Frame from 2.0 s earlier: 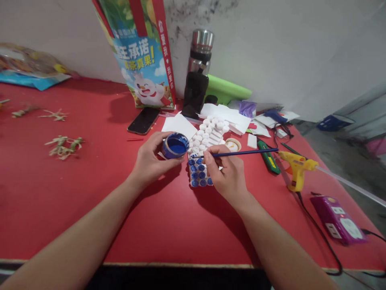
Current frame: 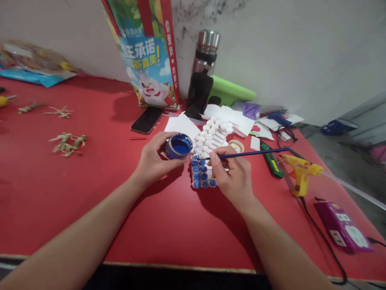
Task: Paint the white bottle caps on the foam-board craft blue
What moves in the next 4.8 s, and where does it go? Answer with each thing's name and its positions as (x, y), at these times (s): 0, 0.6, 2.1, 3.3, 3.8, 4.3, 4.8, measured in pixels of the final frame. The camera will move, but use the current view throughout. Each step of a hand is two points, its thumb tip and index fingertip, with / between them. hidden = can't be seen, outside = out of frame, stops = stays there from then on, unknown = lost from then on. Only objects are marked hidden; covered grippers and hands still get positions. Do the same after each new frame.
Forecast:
small jar of blue paint: (179, 147) (178, 147) (178, 147) (178, 146) (172, 140) (173, 143) (174, 143)
long blue paintbrush: (245, 154) (247, 153) (246, 155) (242, 154) (252, 128) (240, 143) (237, 145)
left hand: (189, 159)/(181, 138) (189, 159)/(181, 138) (189, 159)/(181, 138) (189, 159)/(181, 137) (186, 154)/(175, 132) stops
right hand: (212, 154)/(212, 161) (215, 152)/(215, 158) (212, 152)/(212, 157) (210, 152)/(210, 157) (210, 132)/(214, 143) (204, 144)/(207, 154) (203, 148)/(205, 155)

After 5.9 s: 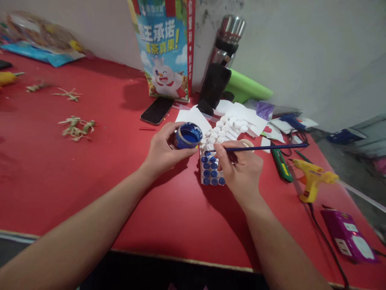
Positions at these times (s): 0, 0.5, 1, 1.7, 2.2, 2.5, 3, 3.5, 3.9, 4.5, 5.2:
long blue paintbrush: (257, 148) (257, 147) (258, 148) (263, 148) (255, 149) (254, 150) (258, 150) (255, 148) (269, 142) (266, 142) (275, 143)
right hand: (216, 145)/(215, 152) (217, 146)/(217, 154) (217, 146)/(216, 152) (220, 145)/(220, 153) (215, 147)/(215, 155) (214, 148)/(214, 154) (214, 148)/(214, 155) (215, 148)/(216, 155) (226, 144)/(227, 154) (224, 145)/(224, 154) (230, 142)/(230, 149)

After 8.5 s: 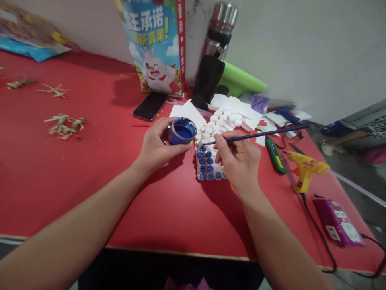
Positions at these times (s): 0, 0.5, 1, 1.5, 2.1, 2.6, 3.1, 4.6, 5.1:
small jar of blue paint: (182, 131) (182, 132) (182, 131) (182, 132) (182, 131) (182, 131) (187, 137) (193, 144) (191, 142)
long blue paintbrush: (256, 135) (257, 132) (259, 134) (243, 139) (258, 136) (263, 132) (292, 134) (276, 136) (275, 135)
left hand: (193, 146)/(185, 123) (193, 147)/(185, 122) (193, 145)/(184, 123) (194, 146)/(185, 123) (194, 146)/(185, 123) (194, 146)/(185, 122) (196, 152)/(192, 126) (199, 154)/(202, 131) (198, 155)/(198, 130)
right hand: (216, 136)/(218, 144) (219, 135)/(222, 145) (219, 134)/(220, 142) (207, 140)/(207, 148) (214, 138)/(215, 147) (221, 134)/(223, 145) (244, 126)/(240, 130) (220, 139)/(222, 146) (226, 137)/(227, 144)

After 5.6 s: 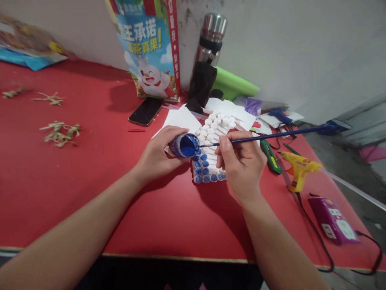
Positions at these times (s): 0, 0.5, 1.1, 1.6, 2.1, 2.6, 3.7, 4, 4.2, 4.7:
small jar of blue paint: (186, 146) (180, 139) stops
long blue paintbrush: (265, 137) (278, 129) (258, 141) (256, 143) (259, 141) (261, 140) (262, 141) (260, 141) (258, 141) (263, 139)
left hand: (194, 158)/(191, 134) (187, 151)/(183, 128) stops
right hand: (222, 138)/(223, 145) (244, 123)/(241, 131) (226, 141)/(225, 148) (223, 143)/(223, 150) (227, 141)/(227, 147) (229, 139)/(229, 146) (226, 142)/(227, 148) (226, 143)/(225, 149) (224, 143)/(224, 150) (229, 140)/(229, 147)

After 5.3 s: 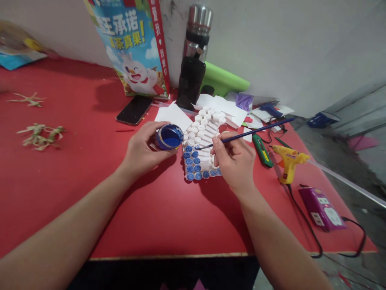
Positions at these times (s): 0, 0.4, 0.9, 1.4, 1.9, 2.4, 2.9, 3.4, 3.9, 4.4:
right hand: (214, 138)/(216, 146) (218, 136)/(218, 142) (218, 135)/(218, 142) (218, 135)/(218, 142) (219, 136)/(218, 145) (210, 137)/(211, 144) (207, 141)/(208, 146) (210, 139)/(211, 145) stops

